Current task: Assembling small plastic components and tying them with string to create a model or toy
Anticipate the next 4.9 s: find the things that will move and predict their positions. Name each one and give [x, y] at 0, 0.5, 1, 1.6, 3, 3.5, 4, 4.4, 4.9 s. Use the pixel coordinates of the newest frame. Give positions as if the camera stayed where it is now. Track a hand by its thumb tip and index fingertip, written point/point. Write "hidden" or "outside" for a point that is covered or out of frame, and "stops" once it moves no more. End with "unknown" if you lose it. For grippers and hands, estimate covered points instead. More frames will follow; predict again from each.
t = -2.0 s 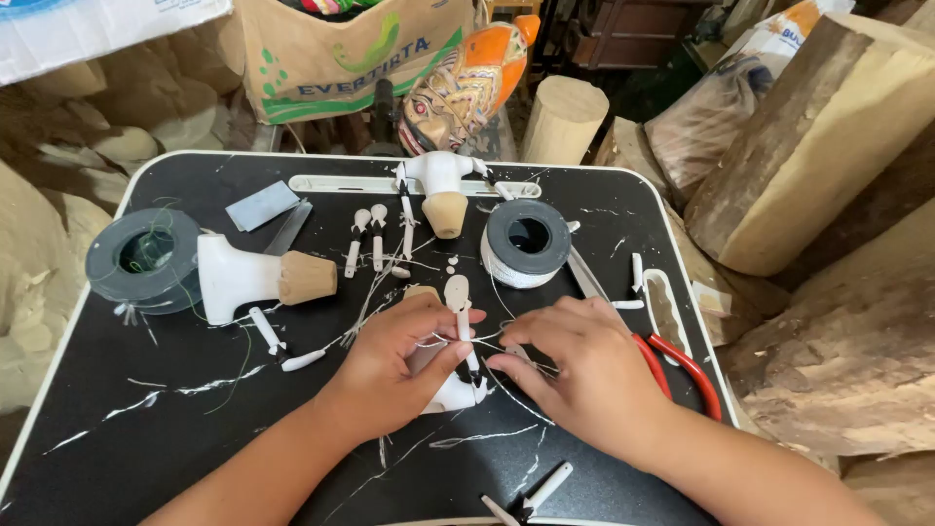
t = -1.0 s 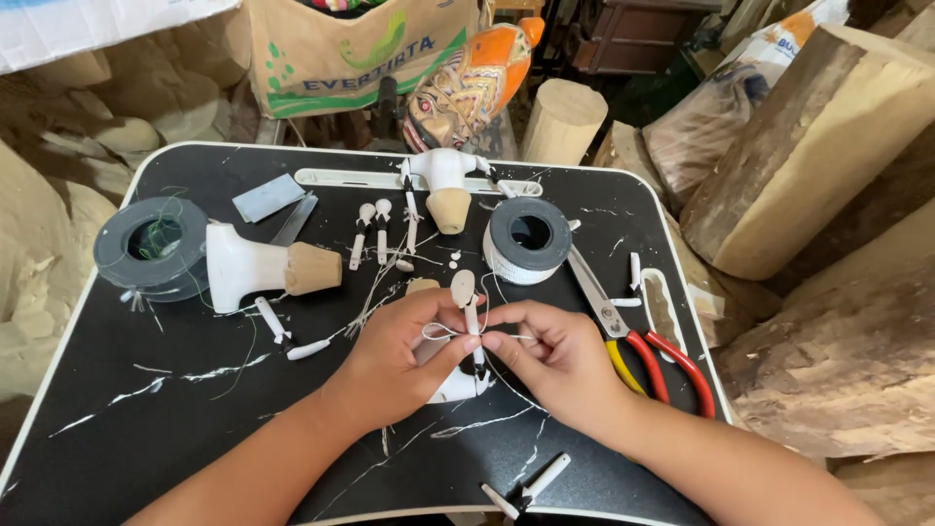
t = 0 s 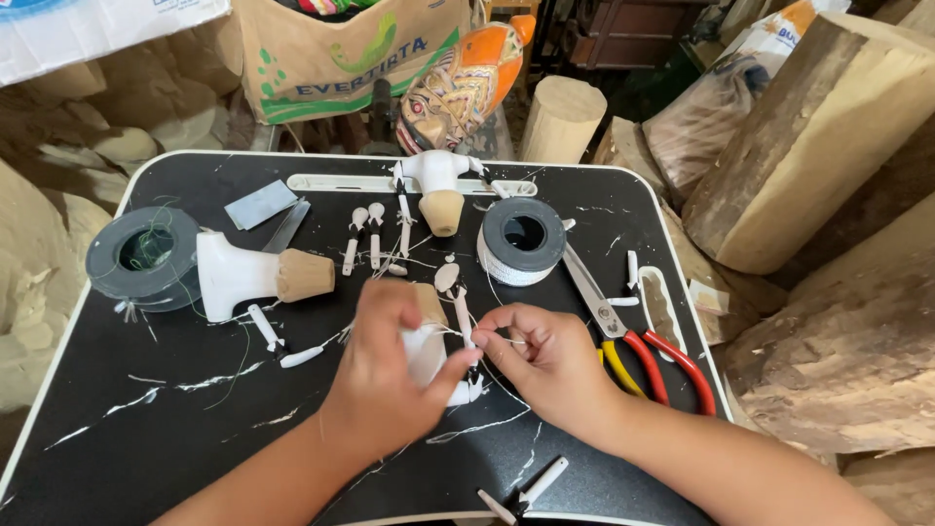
white puppet torso with jointed arm and strings: [435, 357] [456, 376] [463, 382] [467, 382] [447, 377] [453, 377] [436, 367] [454, 380] [449, 384]
left hand: [468, 352]/[416, 325] [468, 350]/[481, 342] [448, 345]/[497, 325] [464, 392]/[446, 410] [437, 370]/[476, 335] [424, 364]/[478, 318] [450, 386]/[509, 342] [440, 385]/[437, 356] [434, 354]/[445, 344]
right hand: [478, 339]/[480, 342] [485, 343]/[484, 341] [484, 344]/[507, 358] [483, 346]/[485, 333] [536, 339]/[493, 339] [498, 326]/[525, 314] [476, 375]/[470, 374] [495, 366]/[486, 330] [496, 392]/[471, 367]

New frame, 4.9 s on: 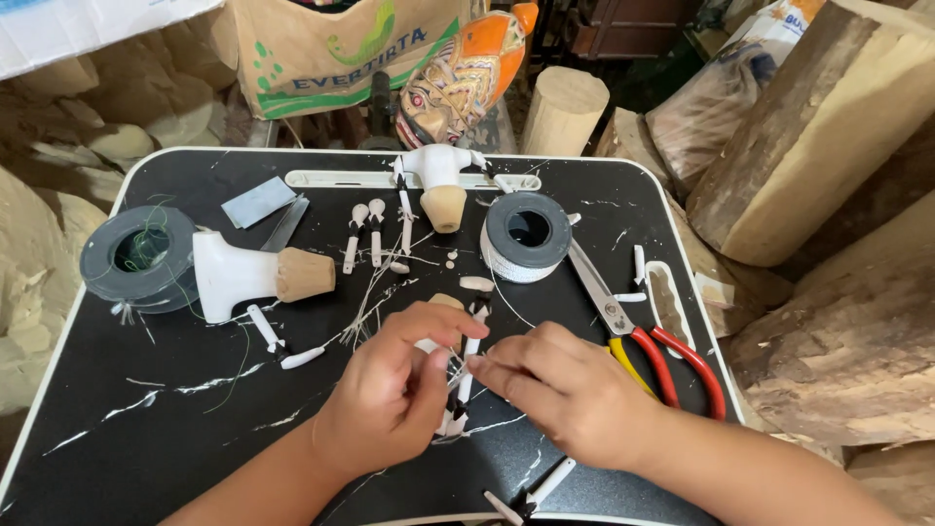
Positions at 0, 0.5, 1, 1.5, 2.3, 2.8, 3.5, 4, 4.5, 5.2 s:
white puppet torso with jointed arm and strings: [456, 383] [454, 396] [450, 392] [438, 376] [432, 375] [433, 384] [430, 388] [435, 386] [432, 384] [459, 397]
left hand: [440, 352]/[452, 342] [474, 360]/[484, 320] [446, 345]/[474, 316] [387, 347]/[415, 299] [379, 326]/[385, 286] [388, 331]/[383, 307] [380, 330]/[376, 312] [414, 308]/[436, 293] [397, 298]/[415, 295] [466, 349]/[446, 370]
right hand: [503, 391]/[477, 364] [511, 370]/[485, 345] [503, 347]/[489, 344] [500, 331]/[507, 337] [527, 301]/[530, 306] [479, 368]/[509, 382] [482, 358]/[473, 355] [485, 368]/[466, 339] [485, 357]/[469, 336] [488, 353]/[485, 349]

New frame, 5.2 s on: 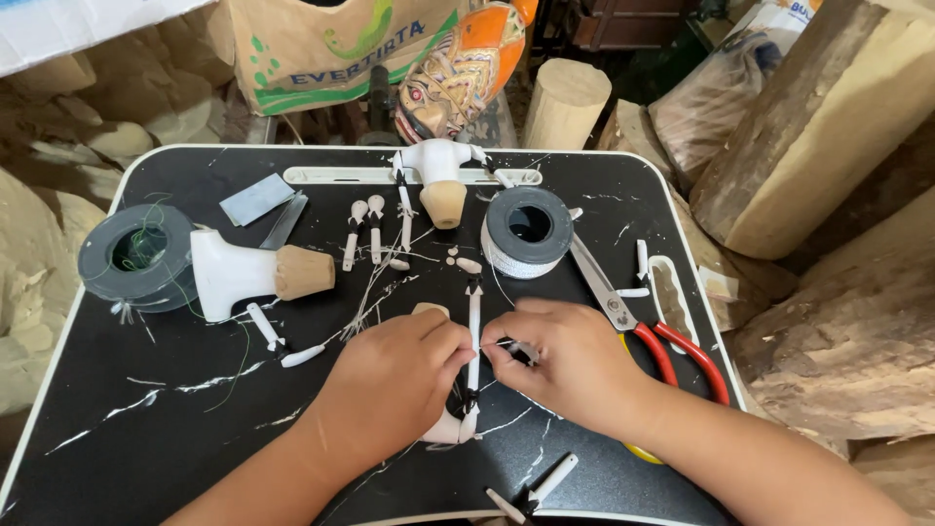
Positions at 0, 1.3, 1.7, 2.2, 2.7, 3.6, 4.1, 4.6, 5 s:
white puppet torso with jointed arm and strings: [459, 394] [451, 388] [455, 386] [451, 390] [457, 397] [440, 403] [433, 388] [443, 370] [439, 373]
left hand: [465, 346]/[446, 367] [470, 353]/[489, 329] [447, 355]/[484, 320] [463, 345]/[484, 303] [469, 361]/[455, 336] [469, 350]/[472, 309] [395, 318]/[423, 277] [362, 309]/[364, 260] [373, 310]/[377, 288]
right hand: [487, 350]/[485, 345] [499, 340]/[500, 355] [513, 307]/[518, 327] [495, 325]/[476, 325] [492, 346]/[489, 333] [493, 365]/[480, 348] [511, 335]/[499, 340] [514, 304]/[524, 309] [502, 319]/[491, 314]

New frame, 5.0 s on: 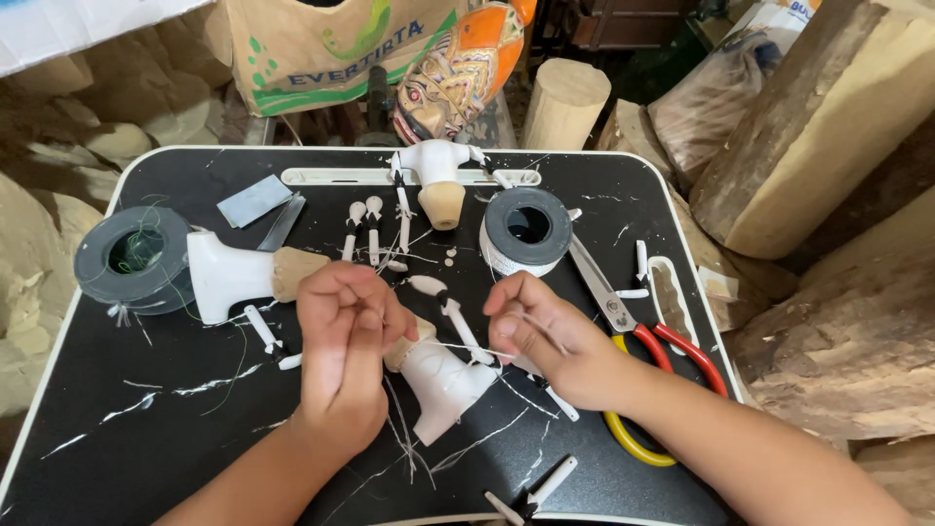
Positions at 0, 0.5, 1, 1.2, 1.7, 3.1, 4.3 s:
white puppet torso with jointed arm and strings: [438, 377] [445, 381] [453, 381] [454, 380] [449, 377] [452, 383] [438, 398]
left hand: [372, 314]/[376, 292] [374, 328]/[359, 298] [446, 323]/[458, 334] [453, 329]/[461, 326] [435, 316]/[459, 317] [447, 324]/[463, 326] [459, 333]/[448, 254]
right hand: [502, 322]/[491, 317] [480, 368]/[472, 361] [480, 356]/[468, 337] [478, 350]/[467, 334] [551, 262]/[534, 260] [478, 344]/[477, 337] [483, 355]/[480, 349]

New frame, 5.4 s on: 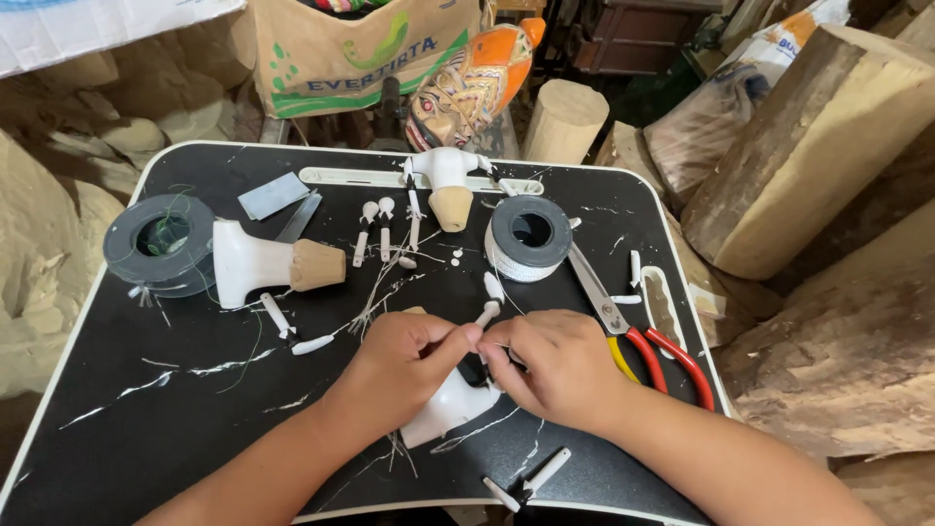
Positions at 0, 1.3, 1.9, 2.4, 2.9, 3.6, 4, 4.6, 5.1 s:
left hand: [476, 329]/[417, 356] [484, 365]/[483, 361] [475, 352]/[482, 360] [474, 353]/[476, 363] [478, 354]/[477, 364] [476, 348]/[476, 358] [473, 348]/[474, 358] [479, 352]/[479, 344] [464, 337]/[466, 333]
right hand: [486, 346]/[494, 344] [514, 326]/[521, 344] [498, 332]/[512, 301] [509, 324]/[541, 312] [495, 336]/[509, 306] [492, 340]/[505, 312] [492, 344]/[506, 318] [495, 338]/[517, 302] [489, 339]/[514, 305]

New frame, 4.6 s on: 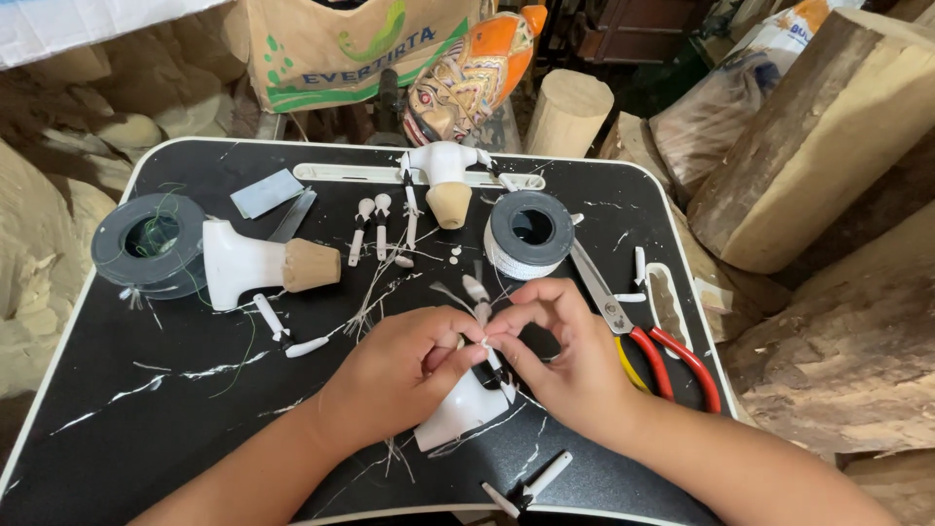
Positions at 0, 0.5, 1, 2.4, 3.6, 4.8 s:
left hand: [480, 355]/[479, 346] [463, 340]/[465, 336] [466, 334]/[463, 345] [467, 335]/[482, 326] [464, 344]/[457, 353] [447, 344]/[455, 350]
right hand: [495, 340]/[518, 303] [489, 341]/[515, 306] [488, 343]/[501, 308] [489, 337]/[518, 303] [487, 349]/[467, 348] [477, 350]/[465, 342]

